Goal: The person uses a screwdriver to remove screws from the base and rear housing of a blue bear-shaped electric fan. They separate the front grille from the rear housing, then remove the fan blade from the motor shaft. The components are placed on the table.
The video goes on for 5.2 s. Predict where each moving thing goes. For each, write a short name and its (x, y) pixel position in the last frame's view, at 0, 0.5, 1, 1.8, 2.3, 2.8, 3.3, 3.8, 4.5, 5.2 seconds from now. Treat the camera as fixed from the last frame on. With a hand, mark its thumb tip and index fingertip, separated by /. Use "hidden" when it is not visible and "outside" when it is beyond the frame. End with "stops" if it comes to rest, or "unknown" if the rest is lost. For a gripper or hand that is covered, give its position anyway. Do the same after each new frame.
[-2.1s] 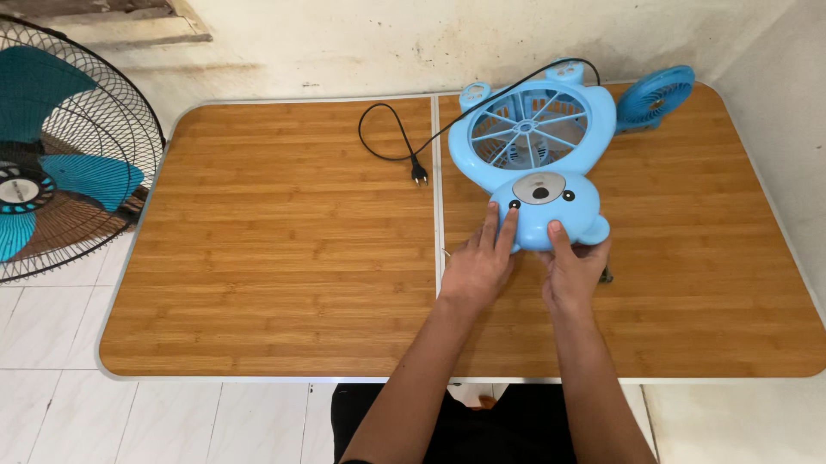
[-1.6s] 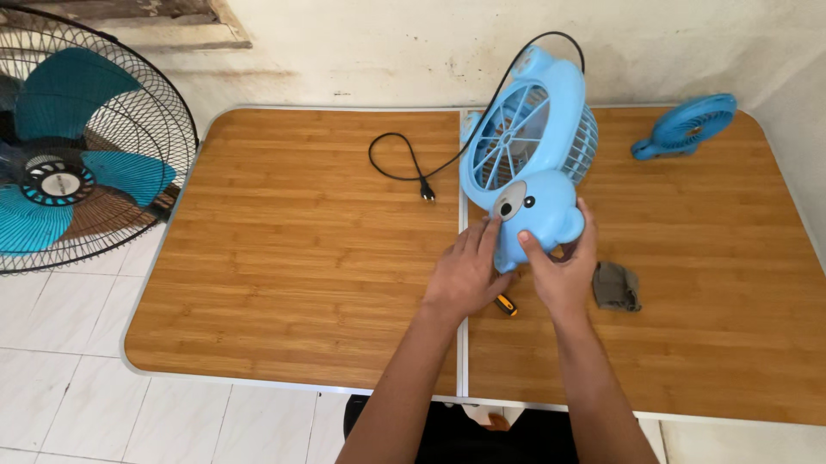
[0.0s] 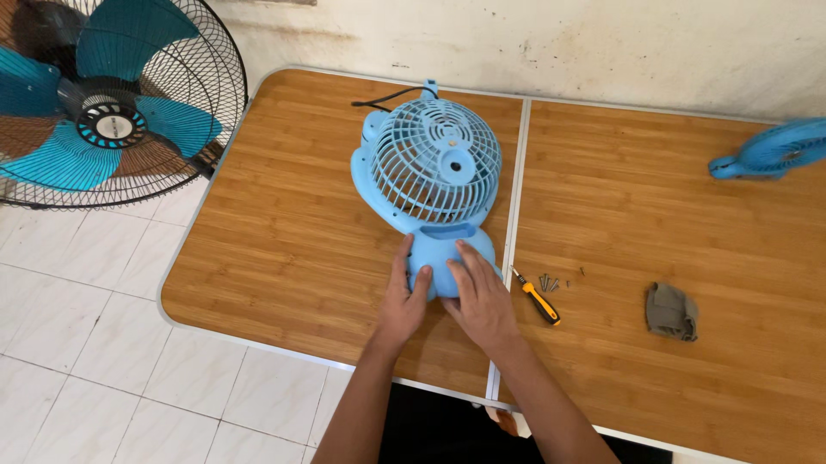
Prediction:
blue bear-shaped electric fan: (434, 187) (425, 200) (420, 205) (421, 196) stops
orange and black screwdriver: (537, 298) (537, 298) (526, 296) (525, 284) (500, 272) (499, 271) (495, 269) (487, 264) (484, 267) (478, 265)
small metal screw: hidden (484, 284) (481, 285) (471, 281) stops
small metal screw: hidden (407, 297) (403, 299) (391, 287) stops
left hand: (425, 269)/(408, 238) (426, 280)/(399, 244) (483, 308)/(470, 262) (472, 296)/(466, 269) stops
right hand: (444, 296)/(450, 261) (488, 302)/(517, 259) (527, 311)/(520, 289) (516, 287)/(518, 274) (489, 272)/(488, 270) (487, 271)/(485, 270) (481, 270)/(481, 270) (470, 276)/(483, 242) (470, 281)/(465, 244) (475, 274)/(464, 237)

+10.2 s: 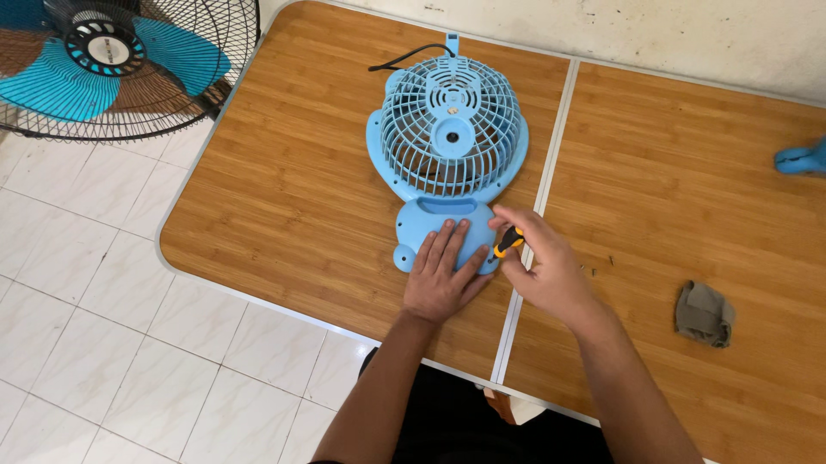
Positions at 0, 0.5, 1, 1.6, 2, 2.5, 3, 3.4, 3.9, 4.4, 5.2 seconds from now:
blue bear-shaped electric fan: (448, 160) (448, 159) (447, 159) (445, 159) (446, 159) (447, 156) (452, 159) (455, 159) (451, 157) (466, 169) (465, 166)
orange and black screwdriver: (507, 242) (510, 248) (516, 274) (526, 269) (533, 265) (601, 296) (635, 304) (615, 309) (580, 301) (533, 272) (520, 283)
small metal screw: (492, 262) (490, 259) (490, 259) (490, 252) (520, 253) (590, 285) stops
small metal screw: (403, 259) (403, 259) (403, 259) (403, 259) (403, 259) (403, 259) (403, 259) hidden hidden hidden (453, 280)
left hand: (491, 275)/(487, 245) (490, 276)/(486, 245) (488, 273)/(485, 243) (486, 270)/(486, 243) (489, 275)/(485, 244) (486, 271)/(484, 242) (488, 270)/(486, 242) (479, 269)/(471, 235) (435, 271)/(418, 221) (470, 289)/(458, 251) (461, 232)/(433, 220)
right hand: (503, 252)/(495, 211) (511, 255)/(495, 218) (494, 268)/(496, 257) (490, 269)/(498, 258) (519, 255)/(526, 250) (588, 289)/(593, 287) (629, 287)/(632, 276) (607, 307)/(624, 293) (566, 311)/(596, 284) (524, 279)/(534, 253) (499, 274)/(516, 269)

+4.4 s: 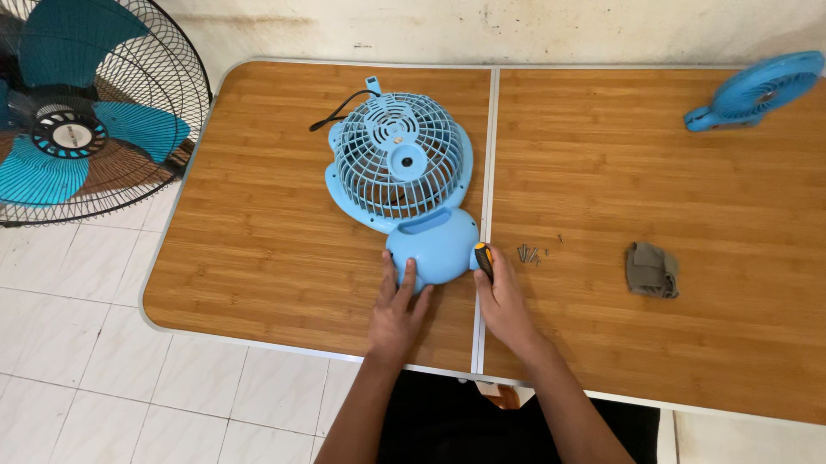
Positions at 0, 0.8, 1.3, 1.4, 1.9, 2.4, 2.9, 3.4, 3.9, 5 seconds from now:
blue bear-shaped electric fan: (407, 183) (409, 181) (389, 196) (392, 196) (393, 191) (397, 193) (394, 190) stops
orange and black screwdriver: (485, 263) (479, 276) (491, 253) (495, 248) (492, 246) (473, 253) (467, 253) (452, 253) stops
small metal screw: hidden (417, 285) (440, 285) (445, 284) (453, 278) (459, 277) (455, 274) hidden hidden (447, 270)
left hand: (434, 291)/(414, 257) (417, 241)/(394, 235) (426, 257)/(407, 251) (430, 258)/(409, 249) (450, 284)/(414, 250) (460, 292)/(413, 246) (456, 290)/(417, 247) stops
right hand: (477, 271)/(484, 246) (458, 271)/(474, 265) (469, 251)/(485, 247) (471, 247)/(490, 248) (475, 253)/(495, 221) (456, 265)/(473, 230) (447, 265)/(463, 241) (436, 267)/(442, 242) (440, 268)/(428, 249) (454, 263)/(429, 229)

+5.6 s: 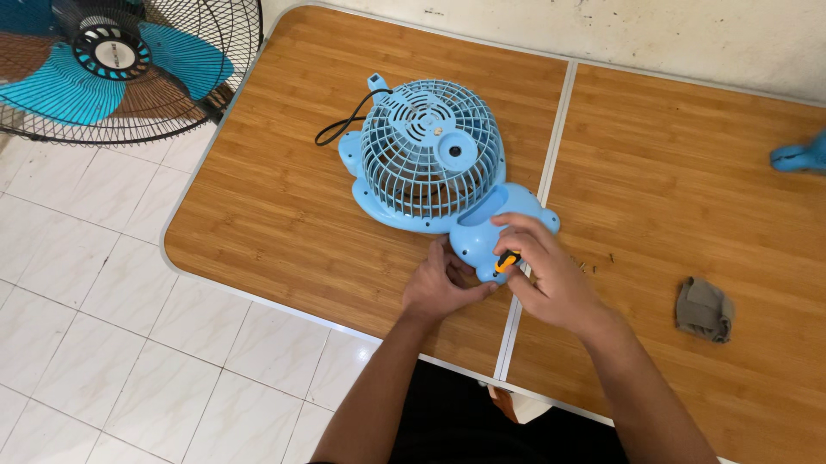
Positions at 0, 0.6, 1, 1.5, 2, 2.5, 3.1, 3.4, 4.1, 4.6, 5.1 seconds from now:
right hand: (508, 268)/(495, 245) (494, 274)/(488, 251) (491, 270)/(482, 243) (500, 262)/(492, 232) (498, 270)/(487, 240) (487, 268)/(489, 231) (493, 264)/(502, 223) (488, 272)/(495, 241) (497, 265)/(488, 233) (496, 263)/(493, 220) (504, 265)/(492, 230)

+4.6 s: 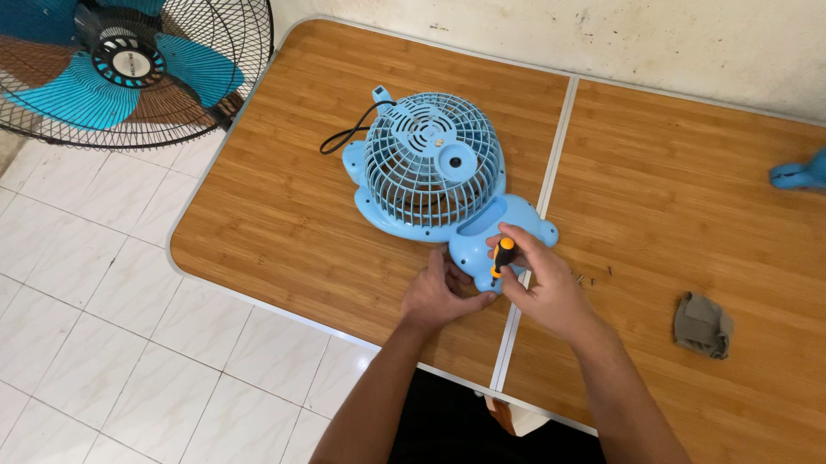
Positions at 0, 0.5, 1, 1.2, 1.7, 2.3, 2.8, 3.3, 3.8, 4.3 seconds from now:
orange and black screwdriver: (502, 259) (503, 260) (534, 255) (520, 294) (557, 294) (583, 300) (602, 305) (601, 306) (624, 306) (521, 294)
small metal screw: (493, 284) (496, 284) (494, 285) (495, 283) (495, 283) (495, 284) (585, 294) (589, 289) stops
right hand: (497, 271)/(494, 229) (504, 273)/(493, 239) (517, 263)/(511, 237) (504, 289)/(502, 278) (505, 297)/(502, 283) (498, 282)/(507, 274) (586, 295)/(593, 291) (590, 292)/(595, 293) (607, 285)/(611, 282) (490, 274)/(534, 242)

